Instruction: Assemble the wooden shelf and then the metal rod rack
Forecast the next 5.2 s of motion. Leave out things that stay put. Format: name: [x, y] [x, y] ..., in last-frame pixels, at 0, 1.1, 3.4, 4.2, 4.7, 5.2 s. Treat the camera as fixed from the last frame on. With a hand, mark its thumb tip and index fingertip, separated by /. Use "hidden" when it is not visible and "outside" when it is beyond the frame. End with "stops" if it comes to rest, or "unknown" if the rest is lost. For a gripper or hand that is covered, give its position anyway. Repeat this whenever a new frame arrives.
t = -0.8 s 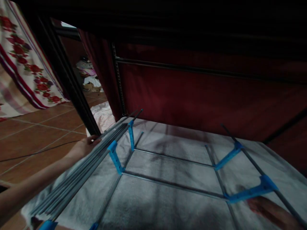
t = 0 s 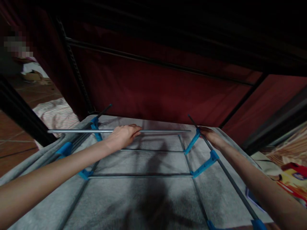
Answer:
metal rod rack with blue connectors: [141, 175] [140, 175] [148, 178] [148, 178] [148, 179] [150, 177]
gray metal rod: [120, 132] [134, 134] [150, 132] stops
left hand: [139, 132]/[142, 132] [147, 134]/[150, 133] [98, 123]/[96, 125] [97, 120]/[102, 124] [98, 120]/[101, 125] [100, 118]/[101, 124]
right hand: [199, 132]/[196, 128] [199, 132]/[197, 127] [113, 130]/[111, 130] [110, 130]/[113, 131] [109, 130]/[113, 132] [114, 132]/[119, 130]

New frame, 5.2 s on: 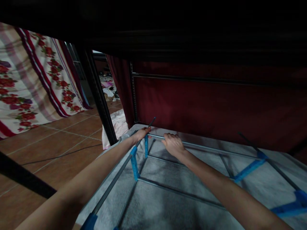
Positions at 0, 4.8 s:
metal rod rack with blue connectors: [187, 195] [194, 188]
gray metal rod: [197, 146] [192, 143]
right hand: [163, 140]/[165, 139] [256, 149]/[257, 152]

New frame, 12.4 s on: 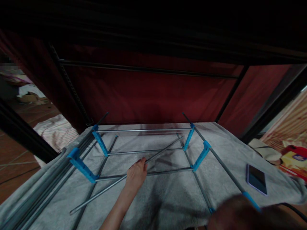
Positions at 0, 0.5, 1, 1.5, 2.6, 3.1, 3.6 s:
gray metal rod: [134, 171] [137, 178] [138, 174] [139, 172] [143, 157] stops
left hand: [144, 165]/[146, 161] [139, 178]/[142, 176] [132, 179]/[135, 177] [131, 176]/[134, 175] [137, 161]/[139, 158] stops

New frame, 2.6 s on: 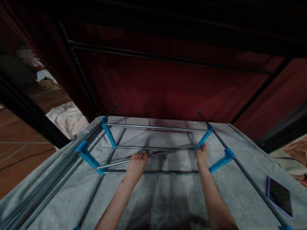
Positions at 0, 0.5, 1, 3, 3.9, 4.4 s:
metal rod rack with blue connectors: hidden hidden [152, 175] [151, 176] [159, 169] [160, 171]
gray metal rod: [151, 155] [154, 155] [153, 154] [154, 145] [150, 143] [150, 143]
left hand: [145, 159]/[147, 155] [144, 160]/[147, 157] [146, 159]/[148, 156] [104, 132]/[109, 135] [140, 145]/[141, 143] [141, 144]/[143, 143]

